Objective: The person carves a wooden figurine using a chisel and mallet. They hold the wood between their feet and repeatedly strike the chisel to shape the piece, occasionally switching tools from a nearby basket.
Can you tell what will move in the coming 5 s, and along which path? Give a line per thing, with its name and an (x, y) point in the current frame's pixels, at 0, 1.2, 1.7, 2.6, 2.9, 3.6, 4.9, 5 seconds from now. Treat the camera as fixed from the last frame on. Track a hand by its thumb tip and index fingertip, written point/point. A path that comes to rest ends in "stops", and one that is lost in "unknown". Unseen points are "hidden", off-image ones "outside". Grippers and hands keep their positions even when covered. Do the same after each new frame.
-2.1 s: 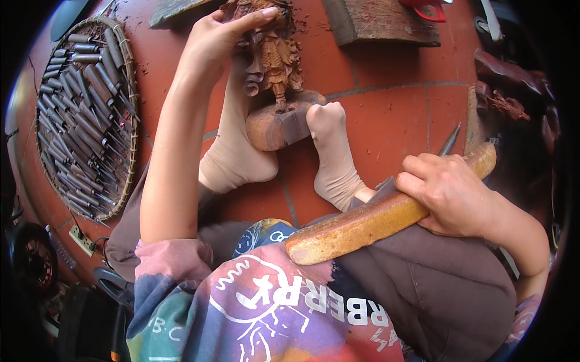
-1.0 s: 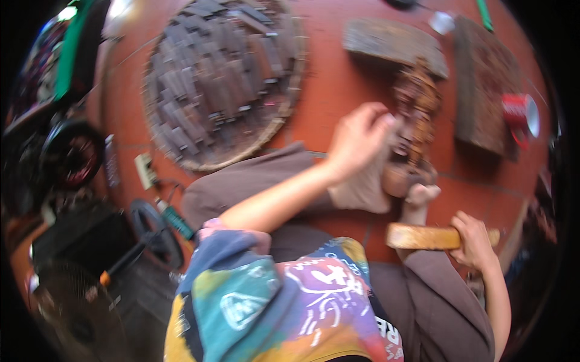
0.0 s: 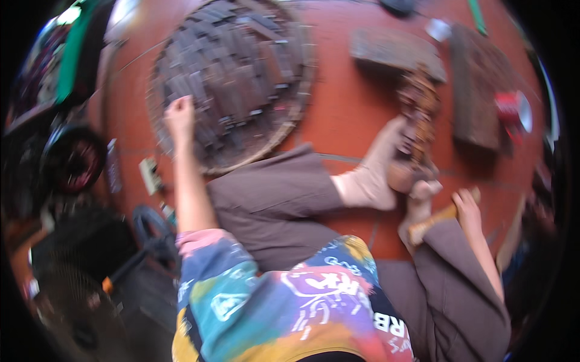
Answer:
long wooden mallet: (441, 217) (487, 215) (476, 213) (443, 237) (460, 258) (467, 249) (449, 252) (449, 252)
wooden-handled chisel: hidden (450, 169) (403, 125) (404, 153) (401, 153) (394, 159) (399, 166) (400, 166)
left hand: (182, 102)/(183, 103) (475, 190)/(476, 172) (408, 94)/(398, 114) (413, 150)/(418, 141) (412, 151)/(415, 145) (406, 156)/(407, 151) (410, 159)/(413, 153) (412, 160)/(415, 153)
right hand: (456, 205)/(453, 196) (463, 233)/(464, 229) (458, 244)/(462, 236) (463, 248)/(471, 227) (476, 254)/(486, 231) (479, 235)/(486, 229) (463, 248)/(468, 240) (464, 248)/(469, 241)

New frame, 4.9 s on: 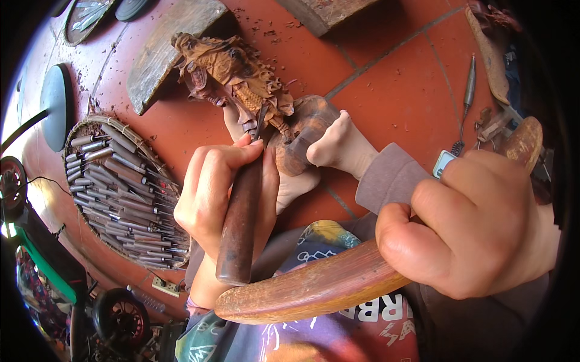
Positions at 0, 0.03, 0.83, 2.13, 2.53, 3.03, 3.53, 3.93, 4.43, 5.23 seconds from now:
long wooden mallet: (385, 258) (386, 258) (390, 250) (488, 112) (472, 111) (441, 145) (438, 153) (430, 151) (429, 150) (427, 144)
wooden-handled chisel: (246, 186) (246, 185) (237, 192) (387, 125) (345, 136) (291, 210) (249, 187) (262, 184) (255, 173) (274, 185)
left hand: (264, 150)/(249, 153) (265, 149)/(250, 151) (261, 172)/(233, 177) (411, 139)/(399, 98) (413, 169)/(369, 152) (350, 219)/(310, 157) (260, 173)/(263, 165) (278, 193)/(286, 187) (267, 170)/(271, 160) (285, 188)/(290, 175)
right hand: (422, 220)/(418, 221) (425, 220)/(421, 221) (424, 227)/(411, 214) (434, 144)/(440, 122) (445, 153)/(443, 128) (434, 154)/(429, 136) (437, 162)/(432, 137) (434, 166)/(428, 139) (433, 169)/(423, 138) (429, 162)/(423, 139)

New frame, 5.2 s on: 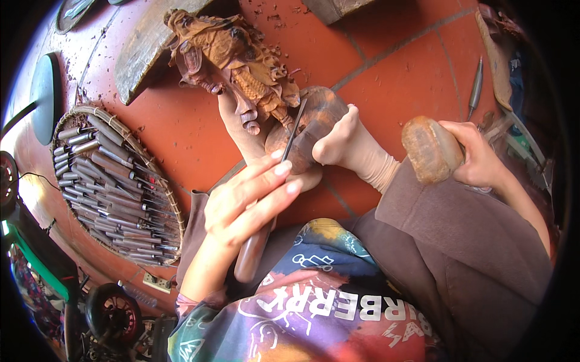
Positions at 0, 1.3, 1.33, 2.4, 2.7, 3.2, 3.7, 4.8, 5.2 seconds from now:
long wooden mallet: (435, 149) (467, 90) (461, 88) (450, 91) (452, 89) (456, 86) (464, 86) (459, 97) (463, 93)
wooden-handled chisel: (275, 188) (353, 65) (353, 65) (341, 67) (342, 65) (341, 65) (360, 78) (351, 71) (349, 69)
left hand: (286, 191)/(293, 179) (413, 56)/(394, 38) (412, 56)/(393, 38) (397, 59)/(378, 42) (397, 58)/(378, 41) (396, 55)/(377, 38) (420, 79)/(404, 54) (415, 70)/(390, 51) (409, 66)/(386, 50)
right hand: (435, 167)/(432, 144) (438, 135)/(443, 118) (436, 135)/(441, 119) (429, 134)/(432, 126) (429, 139)/(431, 130) (430, 135)/(433, 127) (443, 134)/(445, 120) (430, 144)/(434, 135) (433, 139)/(438, 130)

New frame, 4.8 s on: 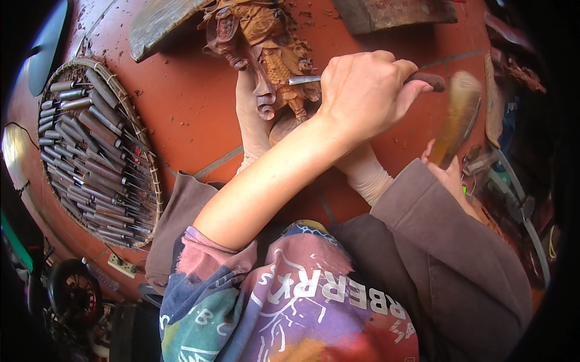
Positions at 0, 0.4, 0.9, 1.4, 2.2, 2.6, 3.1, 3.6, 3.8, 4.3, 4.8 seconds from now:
carved wooden figurine: (274, 60) (274, 60) (274, 60) (274, 60) (274, 60) (274, 60) (274, 60) (274, 60) (281, 64) (294, 46) (281, 69)
long wooden mallet: (455, 125) (459, 123) (468, 123) (475, 128) (487, 127) (483, 122) (487, 116) (481, 108) (463, 98) (511, 117) (440, 191)
wooden-handled chisel: (367, 81) (365, 79) (368, 77) (371, 79) (382, 84) (374, 69) (377, 65) (327, 160) (278, 181) (302, 140) (191, 171)
left hand: (427, 93)/(406, 72) (422, 89)/(403, 70) (427, 87)/(409, 68) (431, 88)/(414, 68) (446, 105)/(431, 76) (443, 82)/(419, 63) (447, 74)/(424, 49) (375, 162)/(370, 127) (294, 165)/(307, 123) (305, 128)/(340, 93) (223, 204)/(219, 152)
right hand: (420, 163)/(425, 155) (424, 159)/(430, 152) (428, 156)/(432, 149) (435, 156)/(440, 149) (446, 156)/(454, 140) (444, 156)/(450, 142) (450, 149)/(455, 140) (446, 146)/(453, 127) (433, 150)/(439, 132) (490, 175)/(500, 146) (480, 167)/(480, 143)

